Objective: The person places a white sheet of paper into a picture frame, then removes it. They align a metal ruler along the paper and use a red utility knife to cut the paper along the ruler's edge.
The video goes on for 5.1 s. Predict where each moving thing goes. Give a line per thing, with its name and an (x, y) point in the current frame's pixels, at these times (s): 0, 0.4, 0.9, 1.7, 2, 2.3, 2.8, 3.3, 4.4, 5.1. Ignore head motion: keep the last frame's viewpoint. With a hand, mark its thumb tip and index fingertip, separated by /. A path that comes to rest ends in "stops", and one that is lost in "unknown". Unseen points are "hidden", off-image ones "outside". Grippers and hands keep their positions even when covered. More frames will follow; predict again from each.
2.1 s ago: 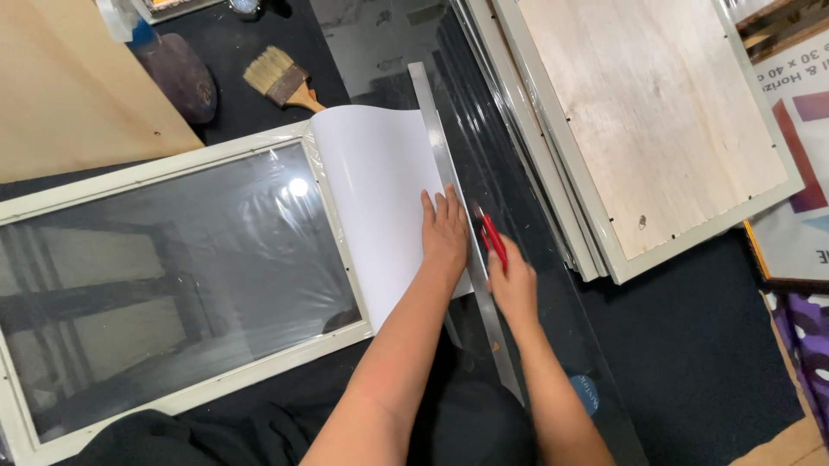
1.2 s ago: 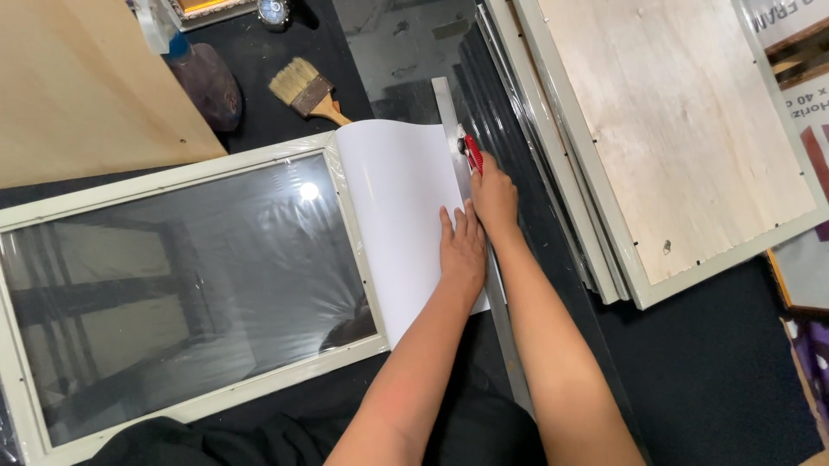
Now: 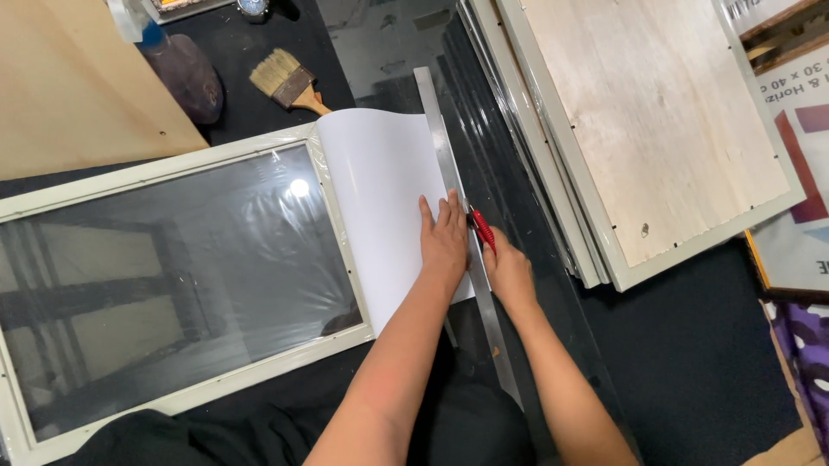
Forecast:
red utility knife: (484, 232) (489, 256) (497, 280) (509, 326) (515, 301) (491, 254) (490, 254) (504, 302) (481, 218) (494, 268)
left hand: (456, 235)/(461, 205) (460, 242)/(462, 205) (462, 257)/(462, 206) (465, 260)/(464, 203) (464, 260)/(465, 205) (463, 259)/(460, 206) (464, 261)/(461, 205) (461, 264)/(460, 206) (458, 235)/(460, 204) (456, 241)/(460, 205)
right hand: (486, 245)/(485, 229) (492, 276)/(493, 257) (498, 298)/(499, 279) (510, 348)/(512, 322) (512, 319)/(519, 296) (489, 268)/(491, 250) (490, 268)/(491, 249) (505, 318)/(506, 298) (479, 230)/(481, 212) (497, 286)/(496, 266)

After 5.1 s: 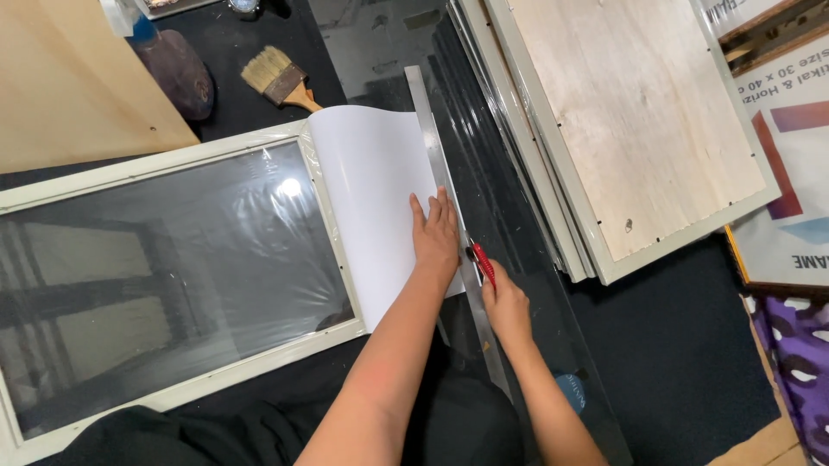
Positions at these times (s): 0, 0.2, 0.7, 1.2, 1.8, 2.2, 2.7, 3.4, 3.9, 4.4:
red utility knife: (484, 264) (491, 292) (515, 274) (501, 248) (487, 222) (485, 224) (492, 193) (475, 135) (447, 135) (448, 144)
left hand: (447, 237)/(451, 202) (448, 247)/(450, 202) (455, 259)/(451, 202) (456, 262)/(450, 202) (449, 225)/(451, 200) (438, 174)/(440, 156) (442, 208)/(438, 160) (433, 183)/(437, 158) stops
right hand: (487, 281)/(486, 262) (494, 309)/(494, 290) (497, 288)/(518, 266) (481, 268)/(508, 240) (466, 249)/(493, 218) (462, 247)/(492, 220) (469, 207)/(497, 188) (464, 140)/(479, 128) (447, 147)/(450, 128) (448, 157)/(450, 135)

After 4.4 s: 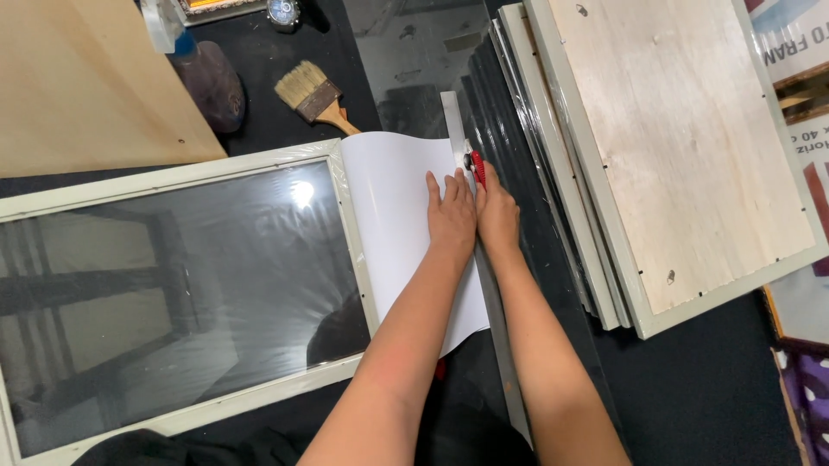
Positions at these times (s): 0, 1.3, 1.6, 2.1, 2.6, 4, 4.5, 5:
red utility knife: (479, 171) (485, 195) (498, 194) (479, 162) (483, 187) (480, 166) (483, 181) (490, 173)
right hand: (478, 185)/(482, 162) (485, 211)/(488, 187) (495, 205)/(502, 185) (479, 176)/(482, 157) (485, 204)/(487, 183) (478, 181)/(482, 161) (481, 197)/(485, 176) (487, 184)/(492, 167)

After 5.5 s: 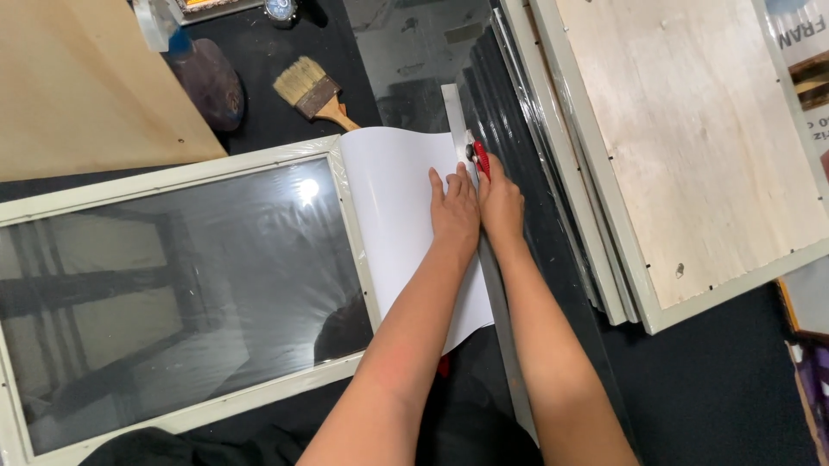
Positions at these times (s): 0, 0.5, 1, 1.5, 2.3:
red utility knife: (482, 160) (503, 195) (524, 187) (541, 285) (541, 285)
long metal ruler: (490, 261) (490, 261) (490, 261) (488, 267) (512, 253)
thin white paper strip: hidden (495, 224) (519, 221) stops
left hand: (466, 203)/(468, 176) (463, 206)/(468, 177) (460, 215)/(467, 179) (460, 214)/(465, 182) (476, 318)/(480, 290)
right hand: (481, 174)/(485, 156) (501, 207)/(509, 188) (517, 204)/(534, 184) (489, 299)/(490, 280) (508, 292)/(517, 273)

